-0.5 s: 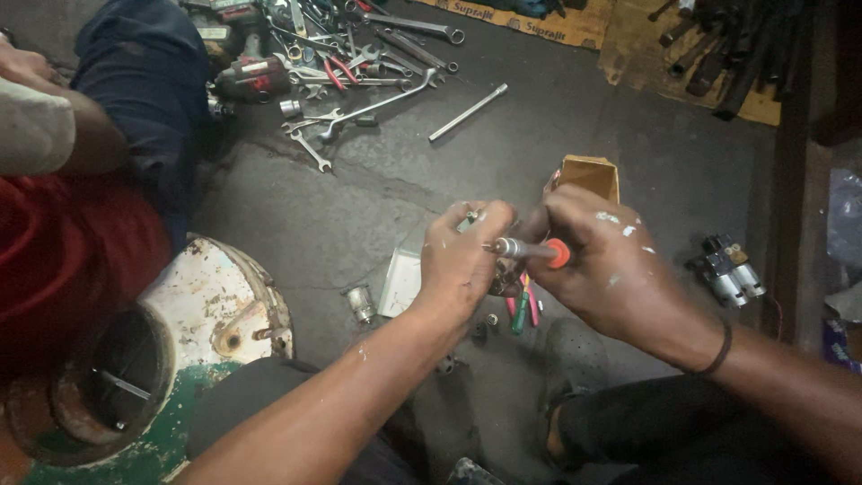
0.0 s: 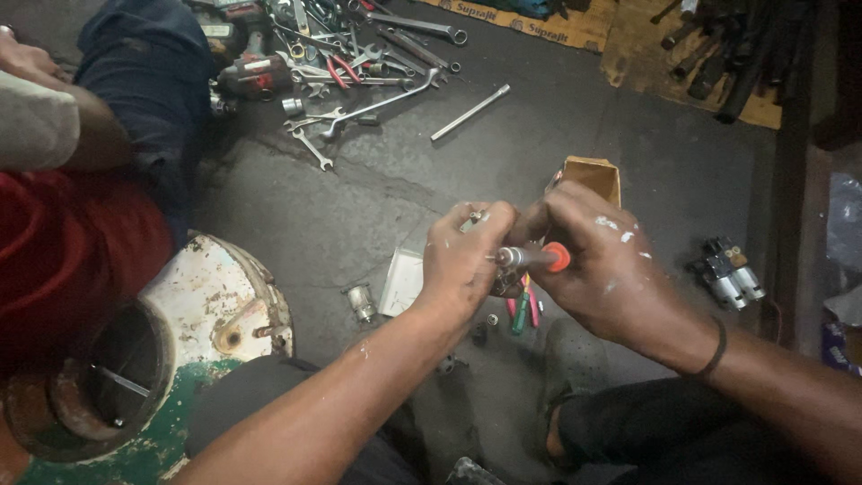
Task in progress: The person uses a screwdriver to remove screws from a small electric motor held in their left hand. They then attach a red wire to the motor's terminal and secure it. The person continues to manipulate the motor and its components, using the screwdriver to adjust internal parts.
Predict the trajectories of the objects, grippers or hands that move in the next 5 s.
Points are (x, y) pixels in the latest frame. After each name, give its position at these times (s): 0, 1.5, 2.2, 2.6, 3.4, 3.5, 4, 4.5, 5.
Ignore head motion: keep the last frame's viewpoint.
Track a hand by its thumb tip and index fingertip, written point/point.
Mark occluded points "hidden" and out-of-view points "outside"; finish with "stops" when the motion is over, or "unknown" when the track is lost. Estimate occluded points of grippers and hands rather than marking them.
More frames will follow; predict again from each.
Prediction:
small electric motor assembly: (496, 251) (494, 248) (491, 243) (490, 241) (424, 170) (419, 167) (393, 170) (410, 184) (430, 185)
screwdriver with red and black handle: (550, 256) (540, 267) (541, 258) (545, 257) (462, 262) (467, 257) (495, 230) (572, 198) (541, 240)
left hand: (509, 210)/(511, 215) (503, 207)/(504, 212) (501, 205)/(503, 208) (500, 206)/(501, 210) (374, 108)/(409, 112) (365, 108)/(404, 112) (337, 116)/(378, 118) (374, 124)/(392, 140) (408, 128)/(417, 146)
right hand: (517, 259)/(531, 240) (519, 248)/(529, 232) (508, 249)/(532, 235) (514, 249)/(531, 239) (441, 283)/(456, 271) (421, 268)/(453, 263) (478, 240)/(493, 232) (574, 222)/(566, 179) (559, 274)/(535, 224)

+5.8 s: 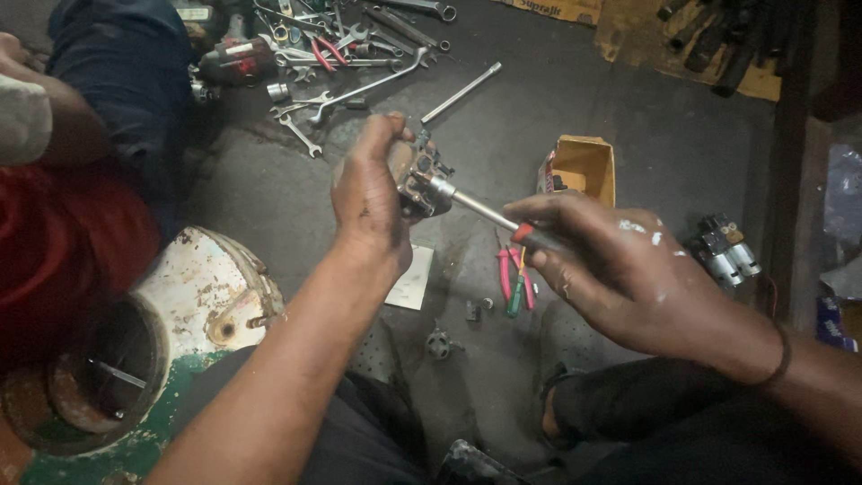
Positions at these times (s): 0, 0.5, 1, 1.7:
small electric motor assembly: (419, 175) (409, 170) (403, 160) (407, 166)
screwdriver with red and black handle: (521, 232) (523, 243) (532, 241) (535, 252)
left hand: (391, 117)/(404, 133) (399, 122)/(402, 133) (409, 117)/(403, 127) (405, 136)/(405, 137)
right hand: (537, 263)/(516, 216) (548, 251)/(509, 229) (567, 230)/(510, 238) (558, 239)/(502, 234)

